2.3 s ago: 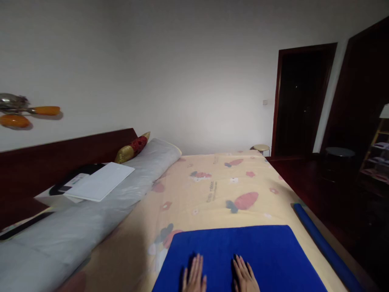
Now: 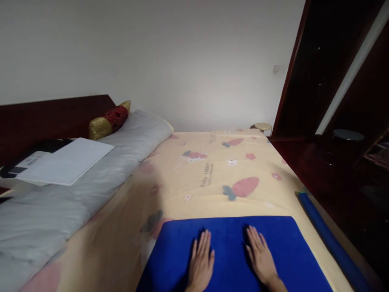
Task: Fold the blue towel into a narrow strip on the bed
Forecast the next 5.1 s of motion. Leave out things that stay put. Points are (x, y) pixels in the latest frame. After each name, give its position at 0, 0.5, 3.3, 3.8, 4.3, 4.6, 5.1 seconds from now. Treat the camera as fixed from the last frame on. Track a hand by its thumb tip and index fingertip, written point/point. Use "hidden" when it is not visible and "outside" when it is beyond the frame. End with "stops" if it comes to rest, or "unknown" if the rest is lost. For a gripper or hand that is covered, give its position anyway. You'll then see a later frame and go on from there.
blue towel: (230, 258) (230, 258) (232, 246) (239, 258) outside outside (235, 253)
left hand: (211, 252)/(211, 235) (179, 232)/(173, 221) (223, 211)/(225, 210) (194, 215)/(195, 210) unknown
right hand: (247, 250)/(247, 231) (276, 232)/(281, 217) unknown

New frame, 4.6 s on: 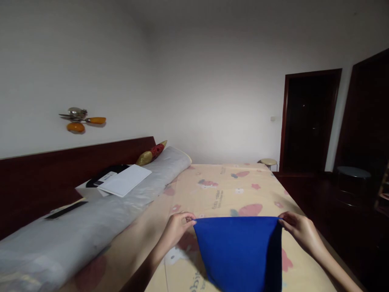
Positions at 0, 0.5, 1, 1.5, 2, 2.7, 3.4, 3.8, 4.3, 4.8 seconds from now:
blue towel: (240, 253) (234, 222) (239, 270) (240, 276) (239, 273) stops
left hand: (196, 221)/(196, 222) (198, 203)/(199, 203) outside outside outside/(239, 278) outside/(216, 278) outside/(235, 285) stops
right hand: (278, 219)/(278, 221) (271, 204)/(269, 204) unknown

